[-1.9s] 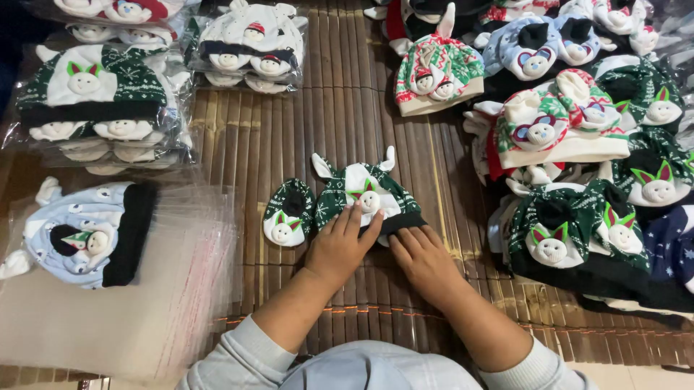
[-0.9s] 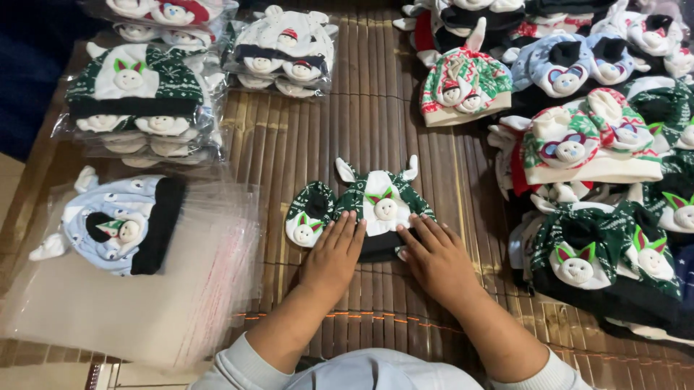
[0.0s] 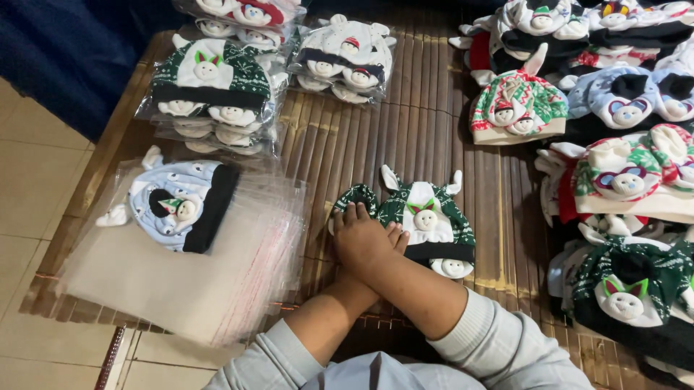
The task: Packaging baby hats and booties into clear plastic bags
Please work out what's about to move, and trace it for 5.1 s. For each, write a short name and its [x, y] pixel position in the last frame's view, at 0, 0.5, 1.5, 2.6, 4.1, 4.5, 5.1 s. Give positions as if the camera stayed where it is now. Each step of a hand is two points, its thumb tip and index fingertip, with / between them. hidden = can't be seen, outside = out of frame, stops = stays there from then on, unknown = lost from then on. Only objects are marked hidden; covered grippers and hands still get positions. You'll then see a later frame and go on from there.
green snowflake baby hat: [427, 222] [413, 228] [434, 218] [417, 218] stops
green bootie with animal face: [354, 206] [430, 196] [406, 235] [395, 263] [387, 262] [409, 267] [415, 268]
green bootie with animal face: [451, 266] [451, 266] [451, 266] [437, 268] [441, 272] stops
left hand: [385, 243]/[385, 228] [393, 248]/[406, 228] [388, 225]/[392, 221] [374, 251]/[381, 223] [371, 247]/[382, 239] [407, 244]/[422, 239] [419, 258]/[414, 257]
right hand: [334, 233]/[337, 209] [456, 194]/[453, 184] [408, 263]/[399, 247] [431, 266]/[431, 256] [464, 273]/[465, 266] [468, 210]/[463, 200] [468, 183]/[467, 175]

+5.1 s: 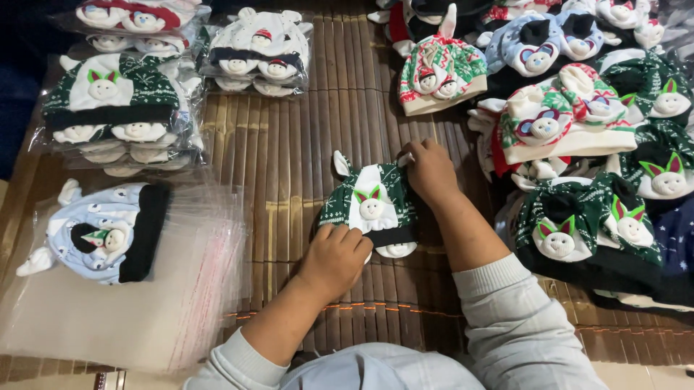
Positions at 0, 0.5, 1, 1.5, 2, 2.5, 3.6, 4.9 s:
green snowflake baby hat: [369, 206] [367, 209] [367, 207] [366, 208] [368, 207] [370, 206] [361, 212] [361, 217]
green bootie with animal face: [365, 256] [346, 260] stops
left hand: [367, 245]/[363, 246] [371, 204]/[353, 167] [373, 213]/[359, 169] [370, 232]/[352, 173] [371, 217]/[375, 185] [379, 211]/[382, 182] [350, 242]/[334, 200] [186, 302]/[176, 287]
right hand: [411, 162]/[408, 154] [379, 213]/[374, 191] [377, 214]/[369, 179] [371, 226]/[372, 184] [395, 259]/[393, 251] [393, 256]/[395, 254] [380, 243]/[379, 209] [196, 292]/[183, 277]

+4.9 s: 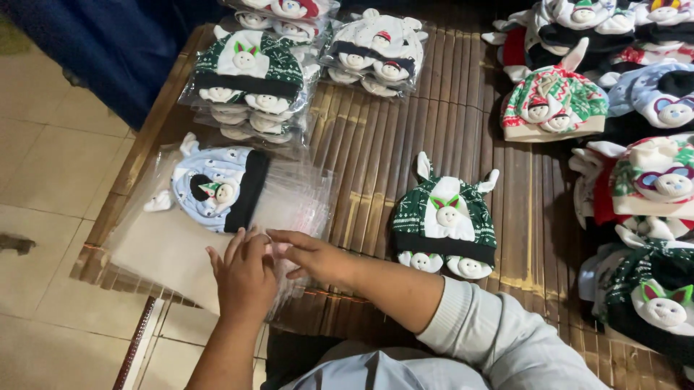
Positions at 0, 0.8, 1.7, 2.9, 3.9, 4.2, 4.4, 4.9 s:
green snowflake baby hat: [446, 222] [446, 222] [442, 218] [482, 222] [474, 215] [474, 219] [472, 218] [500, 217]
green bootie with animal face: [420, 260] [420, 260] [420, 260] [478, 272] hidden hidden hidden hidden
green bootie with animal face: [470, 266] [470, 266] [470, 266] [523, 268] hidden hidden hidden hidden
clear plastic bag: [269, 233] [362, 228] [403, 210] [414, 210] [392, 213] [359, 217] [373, 214] [399, 207]
left hand: [270, 258]/[265, 242] [330, 240]/[316, 218] [390, 219]/[375, 187] [458, 240]/[473, 237] [420, 274]/[428, 251] [344, 305]/[352, 271] [349, 294]/[352, 272] [380, 283]/[384, 260]
right hand: [284, 251]/[271, 235] [426, 244]/[409, 240] [470, 236]/[492, 233] [504, 241]/[530, 236] [476, 259]/[480, 225] [483, 266]/[486, 229] [482, 269]/[485, 228] [519, 271]/[523, 224]

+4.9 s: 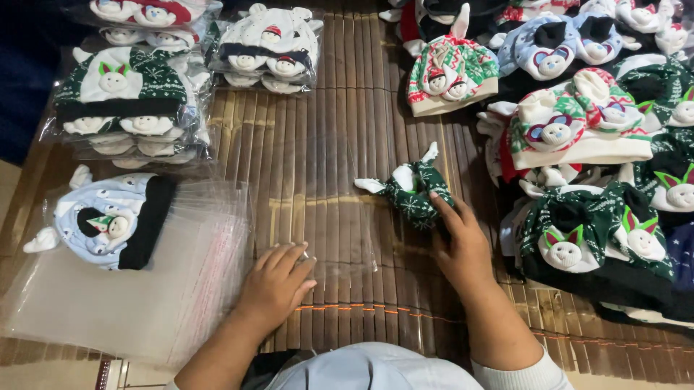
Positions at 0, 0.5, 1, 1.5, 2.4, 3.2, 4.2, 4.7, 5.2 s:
green snowflake baby hat: [418, 193] [425, 190] [424, 190] [423, 191] [388, 290] [410, 222] [398, 226] [391, 222] [373, 197]
clear plastic bag: [318, 204] [318, 192] [313, 183] [314, 176] [333, 148] [331, 162] [335, 171] [340, 172] [355, 178]
left hand: [313, 283]/[312, 260] [317, 257]/[318, 246] [317, 240]/[332, 245] [324, 237]/[332, 235] [329, 212]/[342, 203] [351, 230]/[360, 206] [354, 212]/[366, 211] [363, 213]/[370, 195] [392, 223]/[396, 199]
right hand: [442, 241]/[434, 196] [444, 231]/[440, 189] [441, 230]/[438, 191] [441, 231]/[435, 191] [452, 324]/[408, 286] [430, 241]/[432, 211] [413, 257]/[414, 222] [402, 255]/[419, 213] [395, 252]/[407, 215]

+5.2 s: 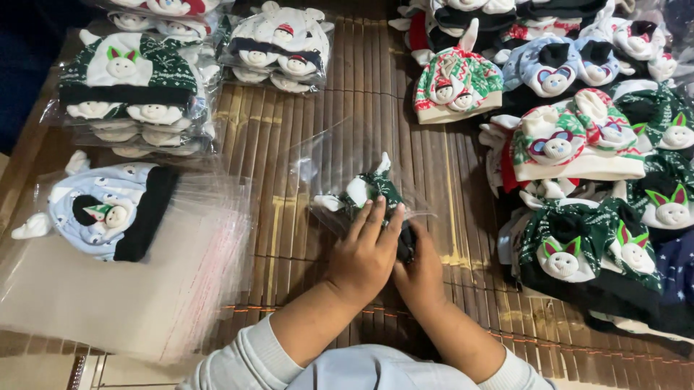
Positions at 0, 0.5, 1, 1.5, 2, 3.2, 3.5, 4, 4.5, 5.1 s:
green snowflake baby hat: [374, 203] [356, 180] [343, 169] [342, 184] [350, 190] [353, 183] [352, 182] [351, 183] [358, 187] [356, 180]
green bootie with animal face: hidden hidden hidden hidden hidden hidden [358, 226] [359, 227] [347, 235] [351, 234]
green bootie with animal face: hidden hidden hidden hidden hidden [397, 199] [393, 200] [393, 201] [391, 225] [381, 228]
clear plastic bag: [360, 182] [350, 182] [343, 180] [350, 191] [356, 196] [359, 196] [363, 200] [368, 205] [364, 218] [359, 220]
left hand: [398, 229]/[403, 205] [410, 253]/[416, 226] [405, 256]/[414, 229] [396, 250]/[404, 224] [401, 257]/[411, 232] [407, 265]/[416, 244] [400, 296]/[406, 253] [324, 237]/[303, 207] [311, 228]/[306, 200] [361, 187]/[354, 152]
right hand: [393, 258]/[407, 221] [386, 219]/[388, 189] [356, 222]/[372, 182] [368, 226]/[364, 201] [374, 229]/[376, 205] [345, 238]/[345, 202] [370, 263]/[359, 228] [432, 205]/[434, 201] [418, 243]/[422, 244] [369, 182]/[368, 154]

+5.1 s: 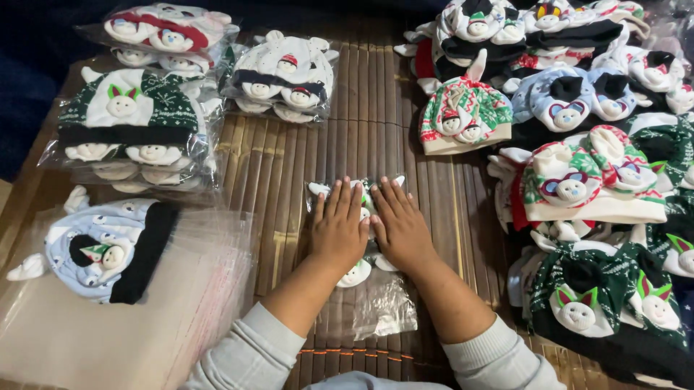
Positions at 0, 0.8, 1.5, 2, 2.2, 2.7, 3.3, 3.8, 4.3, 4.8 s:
green bootie with animal face: [355, 272] [354, 272] [345, 272] [347, 273] [345, 272] [346, 271] [345, 271] [345, 271] [349, 255] [349, 262]
green bootie with animal face: [386, 262] [386, 263] [391, 261] [393, 262] [392, 262] [393, 262] [393, 261] [393, 261] [399, 249] [396, 258]
clear plastic bag: [363, 256] [365, 256] [363, 253] [365, 255] [364, 254] [366, 253] [365, 251] [365, 250] [366, 230] [367, 232]
left hand: [366, 220]/[359, 185] [366, 220]/[357, 186] [304, 265]/[293, 258] [312, 291]/[302, 269] [305, 289]/[298, 264] [314, 295]/[308, 278] [307, 287]/[298, 263] [310, 286]/[297, 254] [307, 270]/[297, 243] [306, 284]/[309, 260]
right hand: [374, 217]/[374, 188] [370, 219]/[372, 189] [433, 258]/[430, 253] [424, 282]/[424, 278] [424, 281]/[423, 279] [423, 284]/[423, 282] [422, 282]/[422, 280] [422, 281]/[421, 277] [432, 266]/[433, 262] [423, 279]/[424, 272]

